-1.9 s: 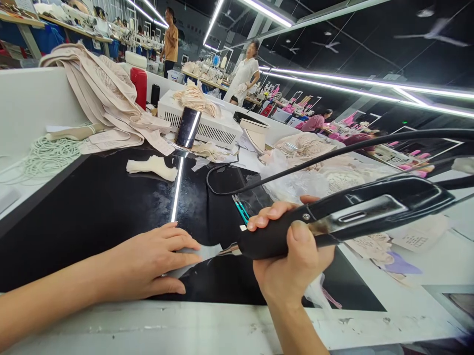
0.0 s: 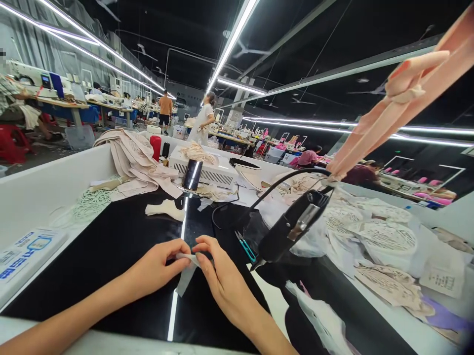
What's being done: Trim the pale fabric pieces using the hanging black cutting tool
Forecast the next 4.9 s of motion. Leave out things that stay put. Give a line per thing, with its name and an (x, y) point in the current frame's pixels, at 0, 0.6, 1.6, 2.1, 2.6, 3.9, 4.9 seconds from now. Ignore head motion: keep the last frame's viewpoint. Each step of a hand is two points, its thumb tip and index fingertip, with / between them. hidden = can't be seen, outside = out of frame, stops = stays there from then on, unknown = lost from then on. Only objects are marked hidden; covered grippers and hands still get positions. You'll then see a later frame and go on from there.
translucent pale fabric piece: (189, 266) (178, 230) (169, 208) hidden hidden hidden hidden
left hand: (189, 260)/(187, 264) (175, 227)/(171, 220) (167, 209)/(167, 200) (167, 207)/(167, 200) (203, 280)/(205, 283) (258, 330)/(256, 332) (239, 332)/(255, 328)
right hand: (201, 254)/(196, 242) (190, 230)/(187, 235) (172, 211)/(176, 204) (158, 238)/(156, 237) unknown

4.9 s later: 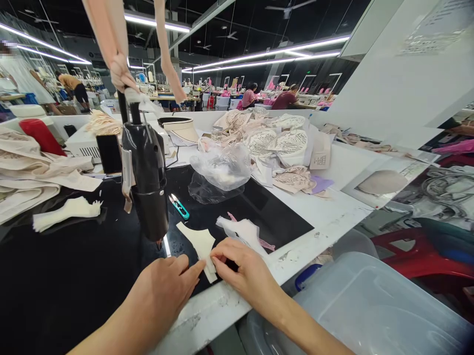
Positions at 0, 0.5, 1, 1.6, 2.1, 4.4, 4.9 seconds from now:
translucent pale fabric piece: (201, 245) (200, 220) (209, 226) (140, 291) (113, 286) (102, 275) (102, 275)
left hand: (185, 278)/(200, 265) (191, 272)/(203, 263) (191, 268)/(203, 260) (151, 261)/(155, 264) (117, 261)/(111, 271) unknown
right hand: (215, 256)/(212, 266) (209, 209)/(209, 217) (236, 197)/(224, 211) (166, 256)/(165, 252) (144, 274)/(146, 272) (243, 252)/(238, 247) (253, 214)/(249, 223)

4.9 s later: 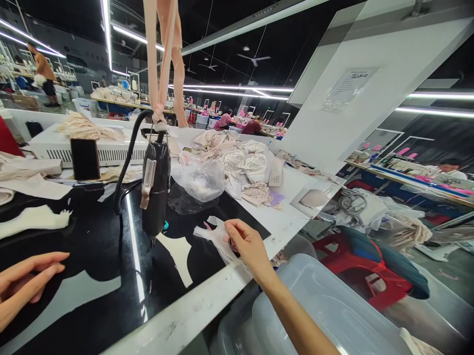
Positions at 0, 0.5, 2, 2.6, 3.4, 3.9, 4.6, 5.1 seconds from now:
sheer white mesh piece: (219, 238) (176, 272) (77, 354) (86, 324) (85, 309) (66, 327) (62, 354) (81, 296)
right hand: (225, 221)/(222, 230) (182, 258)/(187, 278) (75, 350)/(94, 351) (83, 322)/(85, 340) (111, 305)/(140, 307) outside (62, 321)/(80, 329) (80, 291)/(96, 272)

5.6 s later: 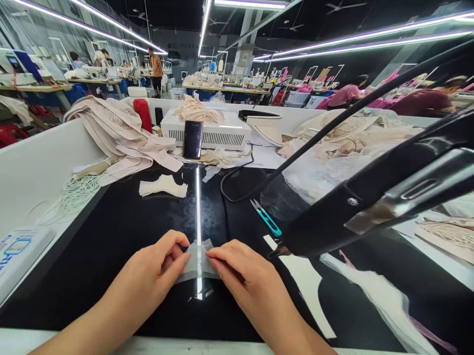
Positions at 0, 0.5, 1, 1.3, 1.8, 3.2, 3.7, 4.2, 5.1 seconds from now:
black handheld cutting tool: (385, 187) (385, 187) (385, 187) (385, 187) (385, 187) hidden hidden (284, 195) (261, 195)
translucent pale fabric piece: (197, 256) (196, 263) (196, 264) (196, 264) (201, 264) (220, 267) (219, 259) (221, 267) (214, 277)
sheer white mesh piece: (196, 263) (196, 265) (195, 266) (196, 266) (201, 266) (219, 271) (218, 262) (220, 270) (216, 280)
left hand: (188, 254)/(189, 256) (182, 260)/(182, 270) (181, 260)/(182, 271) (183, 260)/(184, 269) (199, 277)/(204, 267) (226, 297)/(204, 276) (229, 305)/(205, 274) (226, 301)/(205, 276) (213, 309)/(208, 280)

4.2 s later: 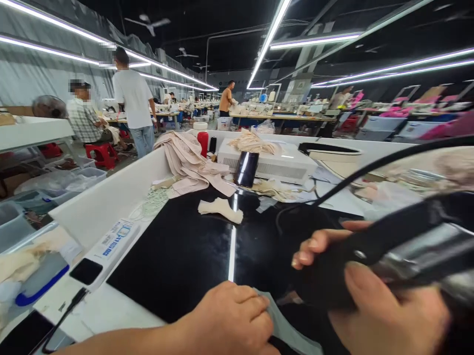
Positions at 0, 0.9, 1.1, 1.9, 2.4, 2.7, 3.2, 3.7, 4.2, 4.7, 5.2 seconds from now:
black handheld cutting tool: (385, 256) (346, 247) (346, 248) (334, 243) (323, 240) (403, 270) outside (466, 321) (473, 327) outside outside
translucent pale fabric piece: (278, 320) (278, 329) (279, 329) (277, 329) (277, 328) (277, 325) (276, 326) (280, 326) (279, 322) (271, 311) (269, 309)
sheer white mesh piece: (280, 323) (280, 333) (281, 333) (279, 333) (280, 332) (279, 329) (278, 330) (282, 331) (281, 325) (273, 314) (271, 312)
left hand: outside/(260, 323) outside/(266, 328) outside/(267, 329) outside/(267, 329) outside/(268, 329) outside/(273, 332) outside/(274, 333) outside/(283, 339) outside/(306, 354) outside/(306, 348) outside/(309, 351)
right hand: (333, 244)/(336, 228) (307, 248)/(333, 243) (305, 249)/(331, 241) (297, 244)/(318, 241) (289, 240)/(306, 239) (361, 271)/(373, 255) (436, 327)/(437, 288) (438, 333)/(437, 296) (435, 332)/(453, 312) (466, 348)/(457, 315) (464, 337)/(456, 308)

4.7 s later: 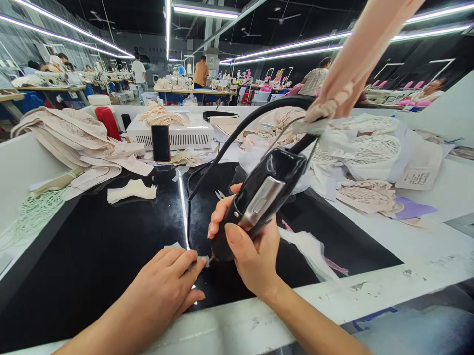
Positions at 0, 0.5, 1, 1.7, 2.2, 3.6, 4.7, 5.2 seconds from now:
black handheld cutting tool: (259, 202) (265, 200) (255, 196) (261, 199) (191, 195) (260, 197) (258, 196) (216, 185)
translucent pale fabric piece: (184, 252) (182, 252) (183, 251) (182, 254) (166, 262) (174, 254) stops
sheer white mesh piece: (185, 253) (184, 253) (185, 252) (183, 256) (166, 264) (174, 256) stops
left hand: (204, 291)/(206, 261) (203, 291)/(207, 262) (205, 292)/(206, 262) (186, 286)/(195, 259) (144, 278)/(148, 268) (139, 297)/(150, 274) (139, 292)/(148, 266) (140, 289)/(149, 264)
right hand: (226, 218)/(236, 201) (228, 213)/(238, 197) (220, 208)/(234, 196) (226, 213)/(237, 193) (151, 219)/(171, 201) (221, 214)/(235, 190) (218, 214)/(231, 190) (181, 202)/(196, 181)

